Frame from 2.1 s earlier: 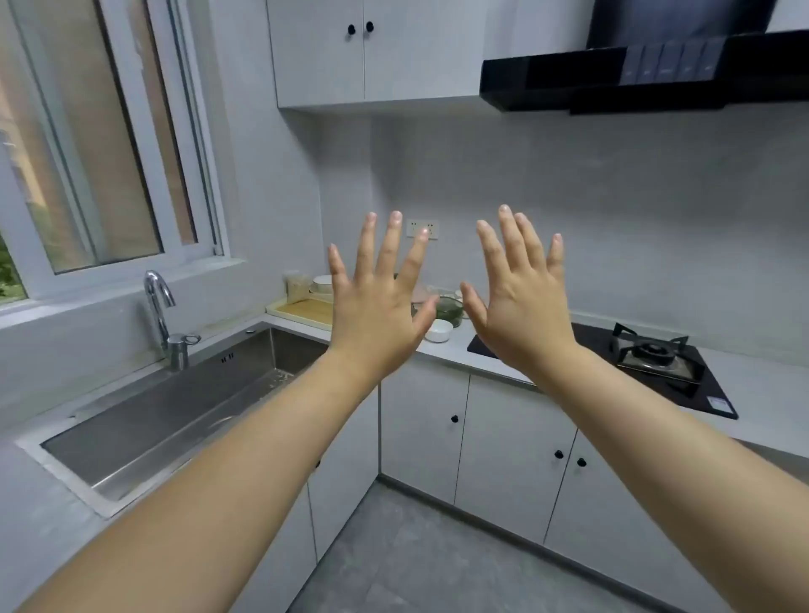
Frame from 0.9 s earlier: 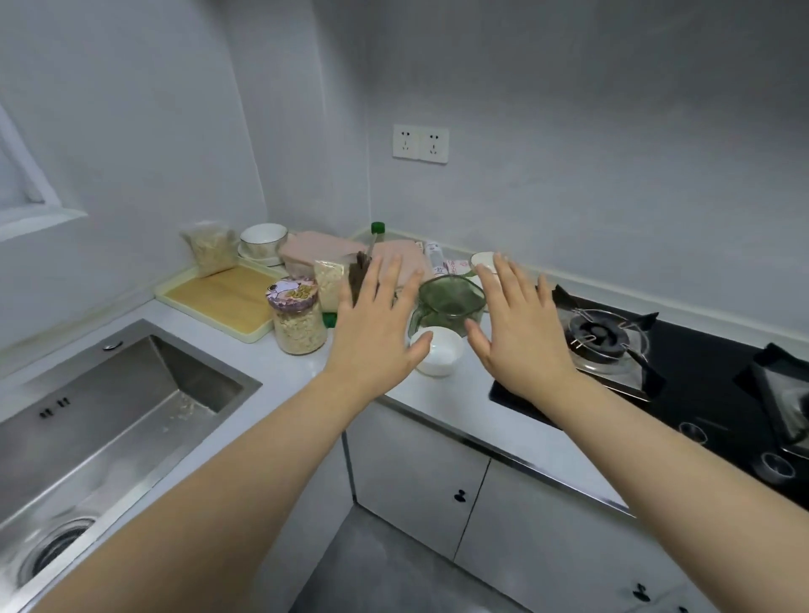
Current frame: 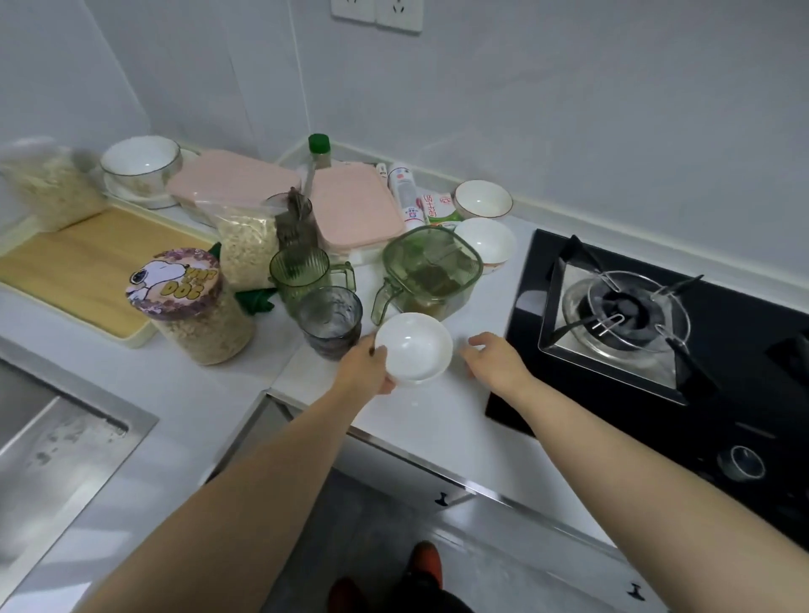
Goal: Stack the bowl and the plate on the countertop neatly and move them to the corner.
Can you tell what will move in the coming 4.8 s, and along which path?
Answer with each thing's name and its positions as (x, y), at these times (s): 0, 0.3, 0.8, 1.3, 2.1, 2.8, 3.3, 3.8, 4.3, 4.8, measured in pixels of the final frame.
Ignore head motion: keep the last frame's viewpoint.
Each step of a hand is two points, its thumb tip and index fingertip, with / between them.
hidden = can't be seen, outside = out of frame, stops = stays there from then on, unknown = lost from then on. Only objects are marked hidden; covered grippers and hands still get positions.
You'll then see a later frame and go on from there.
plain white bowl: (413, 348) (416, 346) (419, 347) (417, 347) (410, 370) (426, 367) (432, 373) stops
white bowl with orange pattern: (485, 243) (485, 243) (486, 242) (497, 243) (432, 328) (420, 343) (421, 364) stops
left hand: (380, 347)/(379, 332) (381, 337)/(382, 333) (381, 344)/(384, 343) (378, 343)/(383, 345) (382, 348)/(389, 355) (396, 344)/(393, 343) (410, 303)/(410, 278) (453, 226)/(453, 204) (467, 201)/(458, 193) (465, 200)/(466, 191)
right hand: (462, 346)/(469, 344) (489, 315)/(484, 323) (497, 255)/(488, 270) (506, 265)/(512, 259) (471, 309)/(461, 313) (459, 325)/(454, 330) (476, 294)/(473, 305) (501, 217)/(500, 224) (498, 211)/(503, 211) (513, 206)/(511, 194)

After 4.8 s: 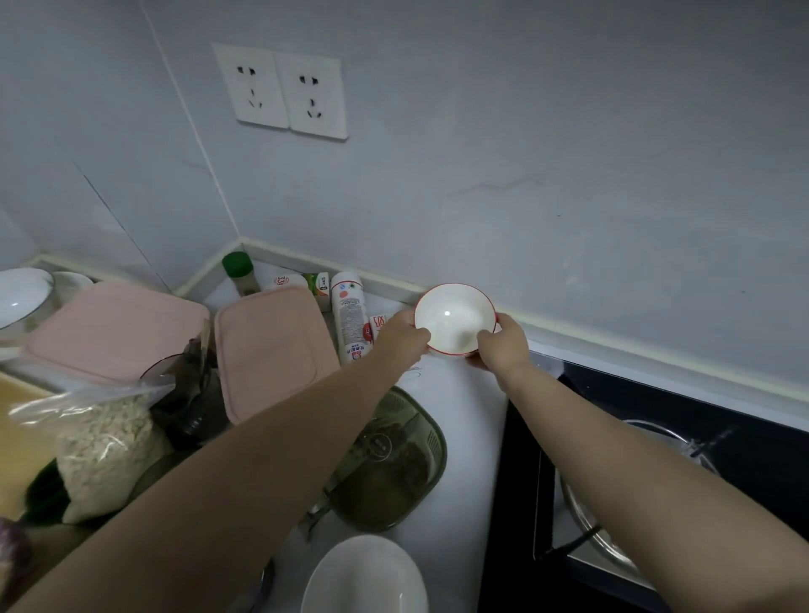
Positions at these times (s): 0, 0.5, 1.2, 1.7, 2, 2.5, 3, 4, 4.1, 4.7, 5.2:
red-rimmed white bowl: (455, 319) (441, 339) (370, 554) (370, 593) (369, 587) (373, 582) (377, 567) stops
cream plate: (61, 293) (61, 293) (61, 293) (61, 293) (61, 293) (61, 293) (61, 293) (61, 293) (61, 293) (61, 293) (70, 340)
left hand: (422, 340)/(424, 319) (387, 360)/(390, 331) (289, 580)/(311, 578) outside (299, 611)/(313, 591) (319, 604)/(311, 601) outside outside outside outside outside
right hand: (485, 338)/(482, 315) (493, 362)/(481, 328) (442, 552)/(419, 545) (432, 585)/(414, 571) (423, 581)/(408, 556) (423, 594)/(409, 559) (407, 561)/(413, 518) outside/(20, 362) outside/(2, 349) outside/(14, 296) (21, 269)/(70, 278)

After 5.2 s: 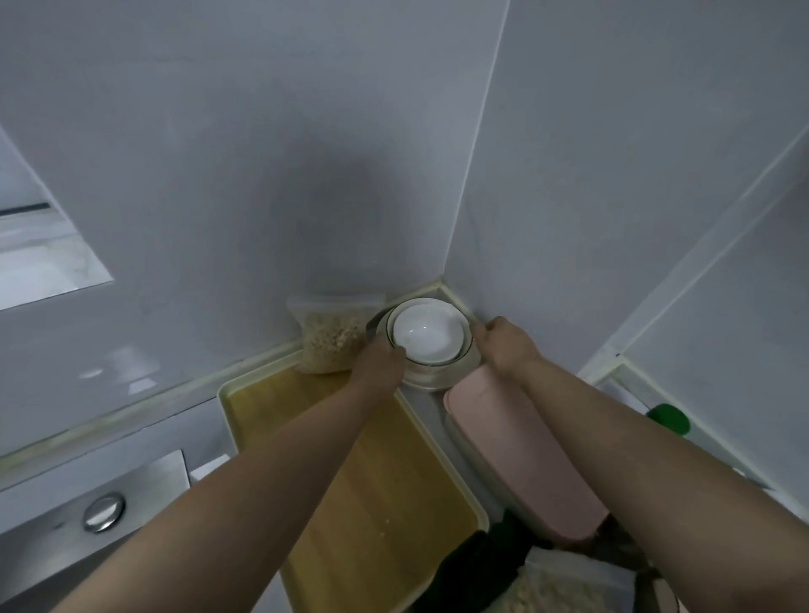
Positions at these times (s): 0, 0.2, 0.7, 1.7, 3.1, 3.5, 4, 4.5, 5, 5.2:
green-rimmed white bowl: (429, 332) (428, 332) (428, 332) (429, 325) (540, 351) (700, 561) hidden hidden hidden hidden
cream plate: (429, 370) (429, 372) (431, 374) (432, 371) (514, 403) (602, 554) outside outside outside outside
left hand: (401, 344)/(405, 340) (402, 342)/(390, 330) (401, 338)/(382, 316) (407, 331)/(380, 306) (485, 345)/(444, 320) (619, 532)/(550, 469) outside unknown
right hand: (471, 320)/(486, 337) (462, 325)/(483, 334) (450, 333)/(466, 338) (458, 319)/(466, 324) (583, 366)/(589, 340) (755, 597)/(716, 514) outside unknown

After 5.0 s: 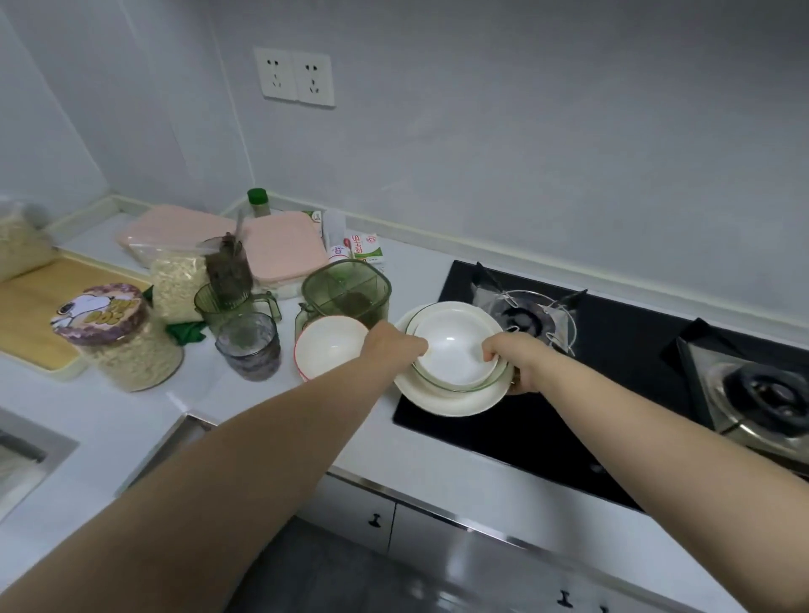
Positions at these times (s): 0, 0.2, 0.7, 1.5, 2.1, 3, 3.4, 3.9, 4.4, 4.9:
plain white bowl: (335, 395) (335, 395) (335, 395) (335, 395) (338, 396) (343, 398) (346, 398) (375, 405) (409, 413) (450, 422)
white bowl with orange pattern: (310, 378) (310, 378) (310, 378) (310, 378) (322, 384) (342, 392) (345, 394) (390, 389) (446, 384) (452, 412)
red-rimmed white bowl: (331, 348) (331, 348) (331, 348) (331, 348) (331, 348) (338, 353) (342, 354) (371, 315) (452, 334) (464, 363)
green-rimmed white bowl: (454, 345) (460, 372) (456, 391) (460, 393) (437, 397) stops
cream plate: (453, 396) (452, 423) (441, 441) stops
left hand: (424, 347)/(401, 337) (423, 370)/(395, 354) (418, 390)/(395, 378) (422, 390)/(396, 371) (373, 339)/(378, 322) (307, 360)/(309, 357) (311, 368)/(312, 360) (336, 322)/(346, 307) (415, 318)/(417, 334) (429, 351)/(432, 359)
right hand: (486, 358)/(482, 348) (487, 381)/(483, 370) (477, 400)/(471, 392) (480, 396)/(481, 394) (447, 338)/(456, 313) (363, 353)/(366, 356) (366, 362)/(365, 359) (405, 328)/(392, 311) (493, 345)/(486, 349) (503, 372)/(500, 381)

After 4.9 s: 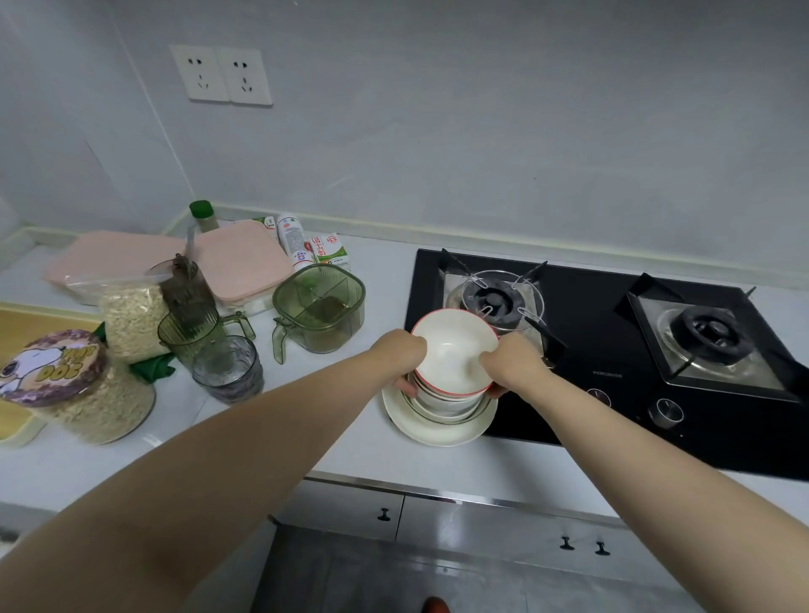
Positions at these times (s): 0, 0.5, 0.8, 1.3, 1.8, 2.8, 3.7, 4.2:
plain white bowl: (447, 411) (447, 411) (447, 411) (446, 410) (446, 412) (466, 415) (597, 557) outside
white bowl with orange pattern: (449, 401) (450, 404) (449, 404) (448, 400) (449, 403) (467, 404) (603, 535) outside
red-rimmed white bowl: (454, 353) (454, 359) (454, 359) (452, 355) (453, 356) (462, 354) (613, 452) outside
green-rimmed white bowl: (447, 418) (447, 418) (447, 418) (447, 418) (446, 413) (483, 426) outside outside
cream plate: (440, 431) (440, 431) (440, 431) (440, 431) (442, 436) (447, 437) (535, 518) (689, 555)
left hand: (417, 346)/(422, 354) (430, 380)/(414, 371) (416, 332)/(418, 350) (425, 325)/(421, 349) (391, 355)/(416, 362) (411, 364)/(430, 371) (537, 458)/(552, 492) (761, 490)/(778, 530)
right hand: (490, 354)/(489, 363) (488, 362)/(486, 369) (493, 366)/(486, 374) (477, 341)/(476, 343) (491, 359)/(466, 369) (500, 362)/(493, 381) (662, 491)/(631, 502) outside

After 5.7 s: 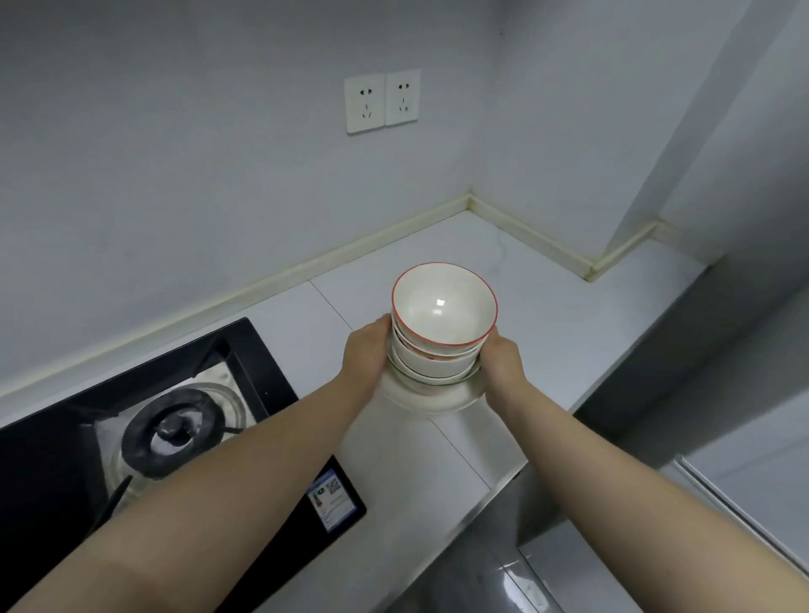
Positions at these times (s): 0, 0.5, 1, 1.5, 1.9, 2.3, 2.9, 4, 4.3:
plain white bowl: (435, 367) (466, 326) (478, 306) (479, 298) (478, 295) (480, 295) (481, 275) (478, 226) (475, 227)
white bowl with orange pattern: (437, 354) (467, 316) (479, 300) (479, 292) (478, 287) (479, 285) (481, 266) (478, 217) (476, 219)
red-rimmed white bowl: (444, 306) (468, 278) (477, 267) (476, 261) (477, 257) (478, 255) (480, 238) (478, 194) (476, 195)
green-rimmed white bowl: (434, 378) (465, 335) (478, 313) (480, 304) (479, 302) (479, 301) (481, 281) (478, 231) (475, 232)
cream plate: (431, 394) (465, 347) (478, 322) (481, 312) (477, 312) (478, 311) (478, 292) (475, 240) (474, 242)
left hand: (392, 315)/(405, 332) (424, 287)/(438, 300) (438, 274)/(451, 288) (442, 267)/(452, 278) (436, 305)/(425, 299) (453, 314)/(445, 308) (456, 294)/(453, 287) (458, 238)/(455, 236) (456, 238)/(458, 229)
right hand: (480, 321)/(464, 338) (493, 287)/(483, 298) (498, 273)/(489, 286) (505, 261)/(495, 272) (513, 291)/(513, 299) (498, 320)/(494, 317) (497, 299)/(492, 300) (491, 243)/(490, 244) (486, 251)/(488, 259)

